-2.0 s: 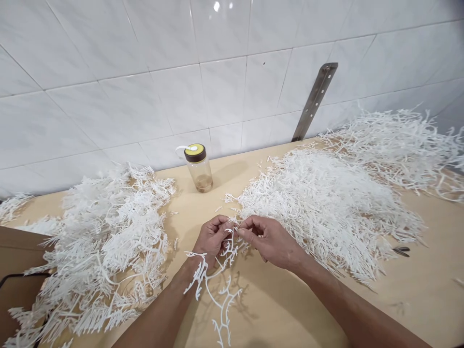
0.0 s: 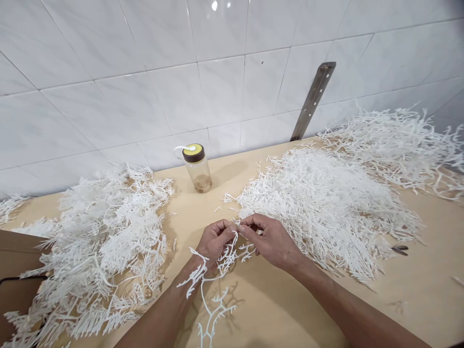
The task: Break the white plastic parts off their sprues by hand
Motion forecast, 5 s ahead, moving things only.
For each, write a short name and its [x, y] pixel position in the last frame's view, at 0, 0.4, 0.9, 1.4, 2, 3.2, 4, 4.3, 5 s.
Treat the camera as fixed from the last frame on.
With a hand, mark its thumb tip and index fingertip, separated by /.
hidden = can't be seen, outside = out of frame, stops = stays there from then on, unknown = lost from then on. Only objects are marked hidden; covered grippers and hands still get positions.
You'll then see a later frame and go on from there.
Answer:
mostly bare white plastic sprue: [212, 276] [212, 277] [214, 277] [214, 279] [221, 276] [206, 270] [202, 256] [205, 254] [197, 250]
left hand: [240, 229]/[234, 235] [239, 228]/[234, 236] [242, 231]/[238, 236] [241, 232]/[237, 238] [244, 229]/[239, 235] [224, 220]/[220, 225] [207, 207]/[202, 214] [201, 206]/[197, 212] [195, 205]/[192, 212]
right hand: [240, 227]/[239, 228] [242, 226]/[240, 230] [245, 228]/[241, 230] [248, 224]/[244, 226] [243, 227]/[239, 226] [255, 212]/[254, 210] [216, 292]/[207, 262] [222, 260]/[206, 234] [208, 222]/[204, 206]

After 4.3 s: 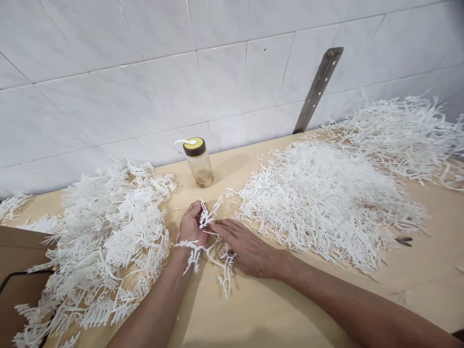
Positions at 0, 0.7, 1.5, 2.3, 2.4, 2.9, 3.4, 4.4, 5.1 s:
mostly bare white plastic sprue: [208, 247] [200, 244] [204, 246] [210, 235] [213, 235] [209, 235] hidden hidden hidden
left hand: [203, 200]/[199, 206] [197, 200]/[194, 206] [197, 199]/[195, 206] [212, 207]/[208, 211] [213, 206]/[209, 213] [200, 200]/[209, 204] [195, 194]/[203, 201] [171, 200]/[163, 186] [143, 181]/[145, 183]
right hand: [225, 254]/[209, 228] [210, 217]/[206, 200] [226, 223]/[224, 215] [211, 227]/[215, 221] [209, 226]/[215, 224] [215, 226]/[220, 230] [312, 134]/[306, 136] [216, 220]/[214, 218] [215, 221]/[212, 221]

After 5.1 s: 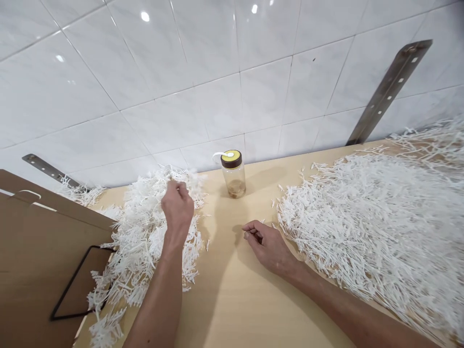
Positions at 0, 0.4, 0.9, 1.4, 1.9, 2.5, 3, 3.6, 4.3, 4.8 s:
white plastic sprue with dense parts: [174, 186] [178, 208] [235, 246] [240, 235] [241, 237] [238, 235] [240, 227] [243, 224] [249, 227] [249, 223]
left hand: [184, 186]/[186, 188] [188, 220]/[191, 218] [258, 280]/[269, 282] [231, 236]/[229, 218] [242, 242]/[231, 259] [239, 238]/[233, 245] [245, 240]/[243, 235] [253, 229]/[246, 234] [266, 235]/[260, 234] [269, 238]/[261, 229]
right hand: [247, 234]/[243, 233] [244, 230]/[243, 233] [248, 255]/[238, 247] [252, 223]/[252, 229] [258, 222]/[258, 220] [257, 226]/[258, 221] [260, 211]/[257, 207] [266, 220]/[259, 219] [276, 227]/[274, 229] [270, 234]/[270, 237]

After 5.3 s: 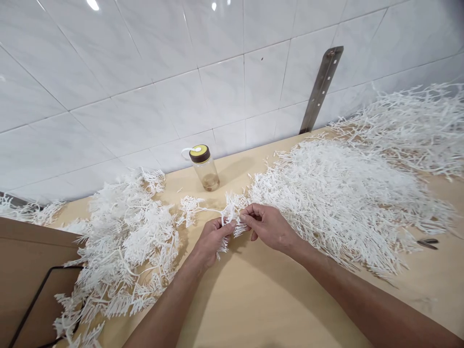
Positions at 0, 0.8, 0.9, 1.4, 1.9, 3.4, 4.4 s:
right hand: [241, 217]/[241, 221] [247, 215]/[245, 220] [248, 216]/[245, 220] [242, 218]/[244, 226] [246, 217]/[245, 224] [250, 213]/[245, 211] [244, 220]/[242, 224]

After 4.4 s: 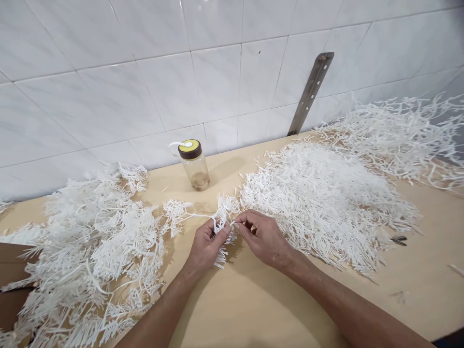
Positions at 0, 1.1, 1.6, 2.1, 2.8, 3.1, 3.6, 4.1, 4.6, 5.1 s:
left hand: [230, 227]/[231, 228] [232, 226]/[233, 231] [234, 227]/[232, 234] [234, 229]/[230, 238] [233, 229]/[229, 236] [231, 230]/[229, 235] [237, 235]/[232, 241] unknown
right hand: [238, 223]/[235, 228] [234, 227]/[231, 230] [237, 228]/[232, 228] [239, 228]/[236, 231] [235, 228]/[231, 229] [235, 228]/[231, 231] [242, 223]/[243, 228] [287, 187]/[294, 188] [238, 224]/[232, 227] [235, 228]/[232, 231]

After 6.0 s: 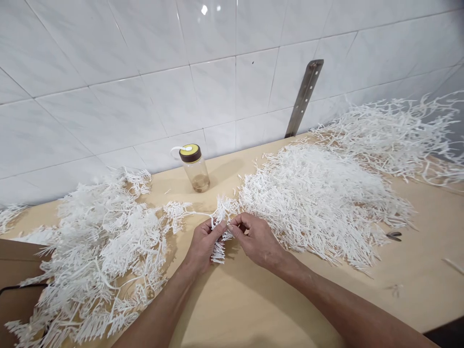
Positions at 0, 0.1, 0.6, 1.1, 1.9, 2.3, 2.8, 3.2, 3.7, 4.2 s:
white plastic sprue with dense parts: [211, 217] [210, 217] [211, 217] [210, 218] [212, 218] [211, 221] [214, 220] [212, 219] [212, 222] [211, 226]
left hand: [228, 222]/[226, 228] [228, 222]/[225, 230] [227, 221]/[225, 229] [230, 224]/[225, 235] [231, 221]/[228, 230] [230, 223]/[222, 235] [233, 223]/[222, 243] [232, 223]/[221, 241] [229, 226]/[218, 243] [221, 228]/[219, 235]

